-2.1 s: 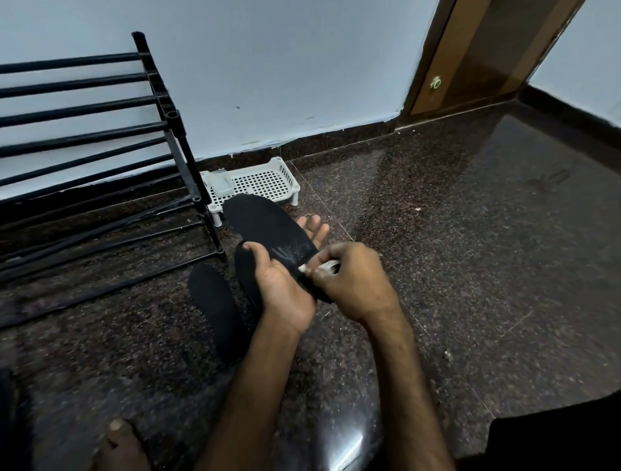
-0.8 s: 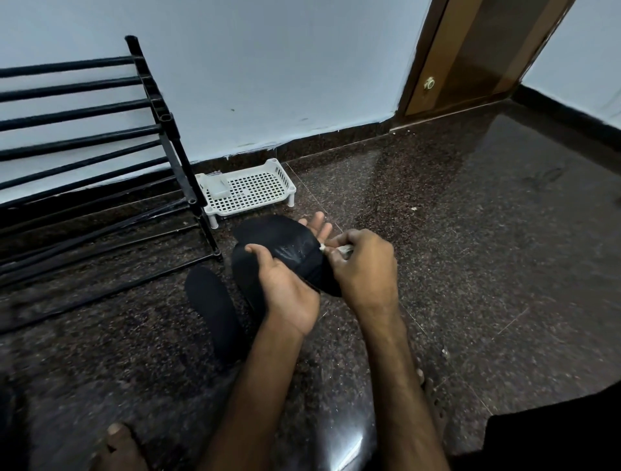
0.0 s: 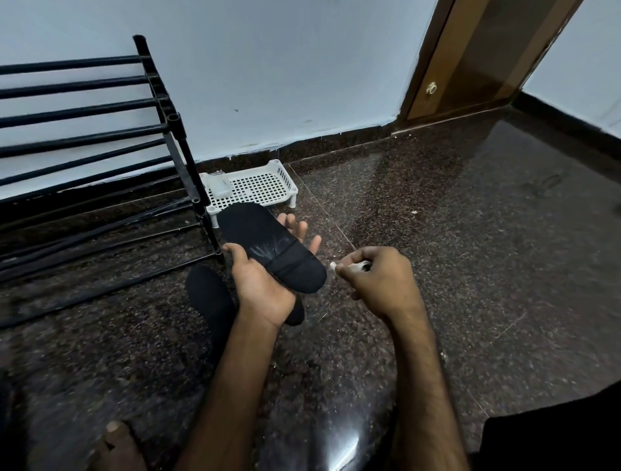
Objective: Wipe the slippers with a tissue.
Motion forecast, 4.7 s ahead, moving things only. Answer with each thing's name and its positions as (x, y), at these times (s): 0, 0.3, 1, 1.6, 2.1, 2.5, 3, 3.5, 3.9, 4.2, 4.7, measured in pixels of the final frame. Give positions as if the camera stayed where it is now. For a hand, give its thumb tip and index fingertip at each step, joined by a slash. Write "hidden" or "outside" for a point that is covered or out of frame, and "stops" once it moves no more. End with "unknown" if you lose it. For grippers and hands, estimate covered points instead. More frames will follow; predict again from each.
black insole: (271, 247) (280, 256) (305, 235) (311, 241) (318, 227) (318, 230) (320, 232) (319, 229) (326, 223) (324, 224) (333, 227)
white tissue: (354, 266) (344, 267) (344, 242) (336, 260) (347, 247) (343, 256) (344, 247) (347, 259) (344, 256) (356, 258) (343, 252)
left hand: (230, 239)/(288, 215) (236, 243)/(292, 227) (278, 222)/(329, 229) (285, 231)/(335, 232) (295, 231)/(352, 232) (297, 233)/(346, 233) (302, 234)/(350, 236) (305, 238)/(341, 238) (310, 240)/(350, 244) (309, 238)/(340, 235) (317, 242)/(347, 245)
right hand: (338, 266)/(343, 271) (340, 254)/(341, 263) (331, 240)/(335, 235) (324, 264)/(322, 263) (335, 247)/(335, 242) (330, 258)/(329, 255) (331, 246)/(331, 243) (332, 258)/(332, 257) (326, 254)/(328, 254) (339, 252)/(342, 252) (332, 252)/(331, 248)

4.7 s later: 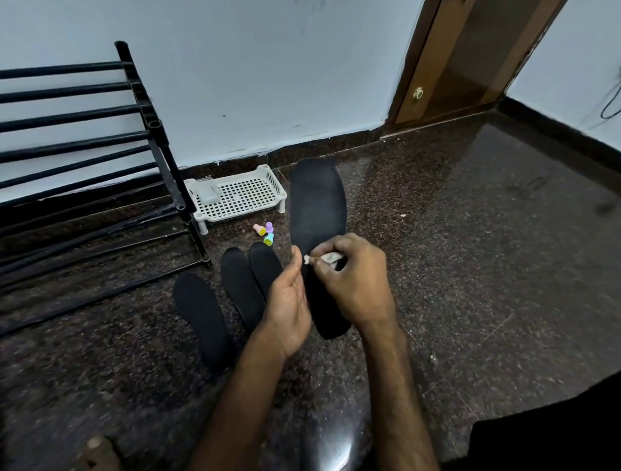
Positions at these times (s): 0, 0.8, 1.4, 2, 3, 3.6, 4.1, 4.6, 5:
black insole: (318, 233) (314, 243) (285, 269) (290, 266) (250, 272) (240, 253) (221, 256) (146, 339) (158, 355)
white tissue: (328, 258) (331, 278) (346, 279) (316, 279) (283, 315) (275, 314) (263, 315) (211, 344) (201, 334)
left hand: (301, 249)/(332, 250) (291, 246)/(320, 241) (255, 257)/(287, 251) (253, 260)/(295, 259) (202, 271)/(250, 263) (206, 252)/(246, 245) (186, 255)/(226, 247) (113, 335)/(147, 330) (130, 349)/(117, 348)
right hand: (316, 258)/(316, 254) (315, 282)/(315, 279) (330, 277)/(332, 277) (300, 280)/(302, 277) (280, 306)/(280, 309) (265, 301)/(265, 305) (253, 302)/(252, 307) (210, 347)/(211, 336) (209, 331)/(210, 331)

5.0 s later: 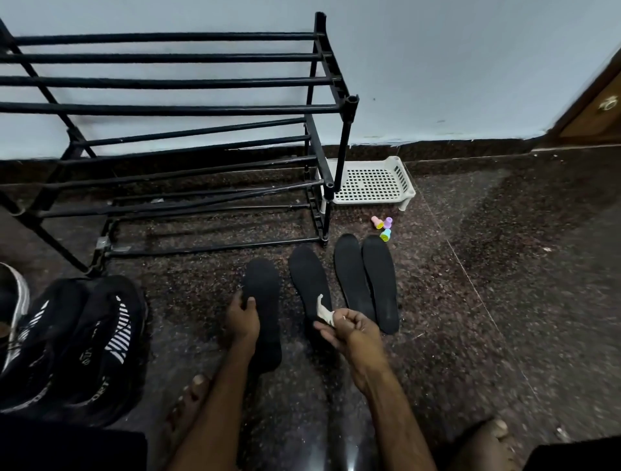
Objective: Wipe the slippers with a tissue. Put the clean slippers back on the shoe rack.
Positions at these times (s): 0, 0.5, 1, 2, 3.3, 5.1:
white tissue: (325, 313) (353, 281) (366, 275) (369, 206) (358, 154) (351, 180)
left hand: (250, 300)/(238, 296) (357, 281)/(353, 296) (355, 272)/(364, 277) (361, 202)/(366, 206) (360, 210)/(350, 205) (299, 357)/(291, 376)
right hand: (333, 313)/(333, 313) (362, 282)/(358, 285) (369, 286)/(388, 267) (364, 196)/(367, 202) (356, 156)/(362, 157) outside/(285, 427)

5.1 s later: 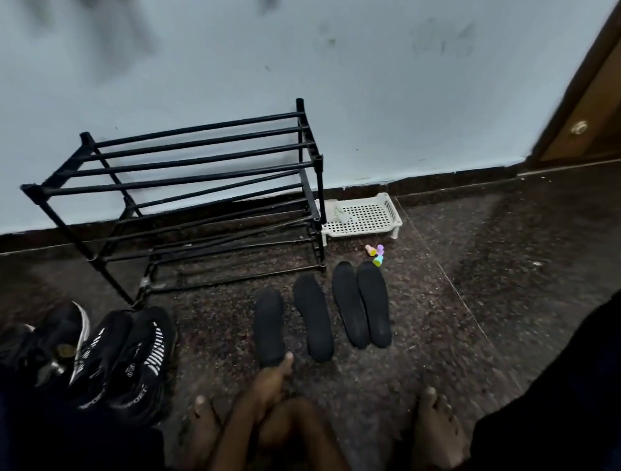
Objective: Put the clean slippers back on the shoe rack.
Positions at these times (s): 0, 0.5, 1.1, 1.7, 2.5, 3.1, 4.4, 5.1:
black insole: (376, 304) (376, 304) (374, 295) (372, 292) (372, 296) (321, 261) (282, 199) (282, 199)

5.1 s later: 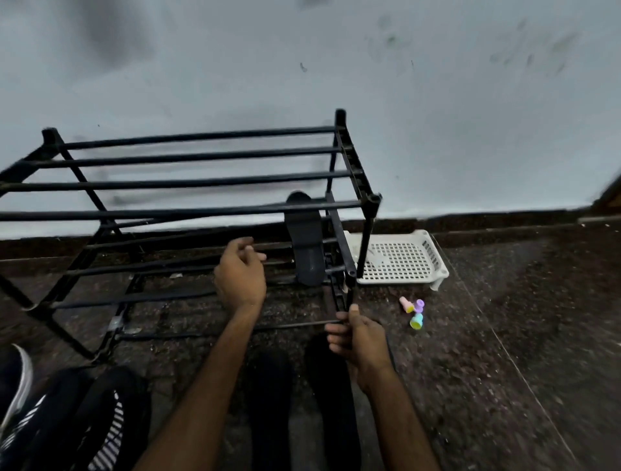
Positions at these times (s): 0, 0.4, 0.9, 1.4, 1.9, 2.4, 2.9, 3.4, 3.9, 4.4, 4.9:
black insole: (379, 361) (379, 361) (386, 380) (399, 374) (400, 346) (265, 288) (257, 240) (265, 241) stops
left hand: (246, 246)/(252, 242) (360, 368)/(368, 382) (369, 394)/(378, 405) (388, 378)/(387, 386) (379, 369)/(385, 379) (236, 311)/(244, 311) (239, 253)/(243, 257) (250, 259)/(253, 264) (252, 256)/(254, 261) stops
right hand: (351, 305)/(335, 318) (422, 423)/(424, 430) (418, 436)/(414, 436) (426, 415)/(419, 411) (437, 420)/(425, 400) (304, 336)/(292, 327) (325, 224)/(323, 222) (324, 230)/(329, 222) (324, 237)/(326, 224) (321, 235)/(321, 227) (322, 232)/(323, 225)

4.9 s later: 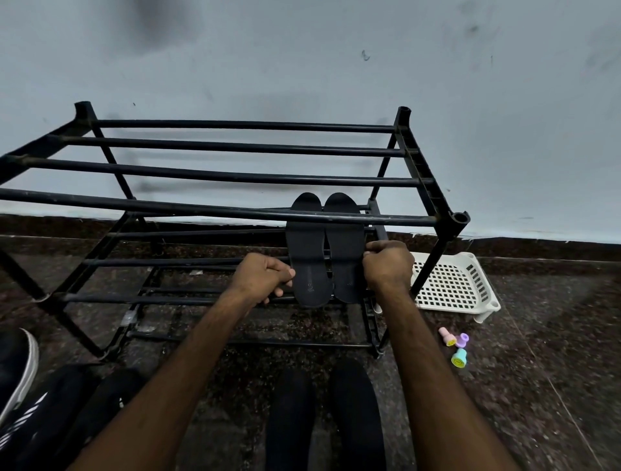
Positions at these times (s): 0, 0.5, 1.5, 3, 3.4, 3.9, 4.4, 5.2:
black insole: (356, 418) (356, 418) (356, 418) (369, 412) (309, 363) (234, 299) (262, 260) (267, 258)
black insole: (308, 251) (308, 249) (305, 231) stops
left hand: (291, 270)/(292, 277) (291, 269)/(292, 273) (335, 455)/(345, 460) outside/(361, 456) outside/(272, 454) (176, 363)/(188, 345) (226, 286)/(230, 275) (230, 277)/(234, 269)
right hand: (369, 250)/(369, 242) (369, 251)/(370, 244) outside outside (362, 449)/(345, 452) (243, 288)/(235, 308) (271, 249)/(272, 259) (282, 255)/(282, 260)

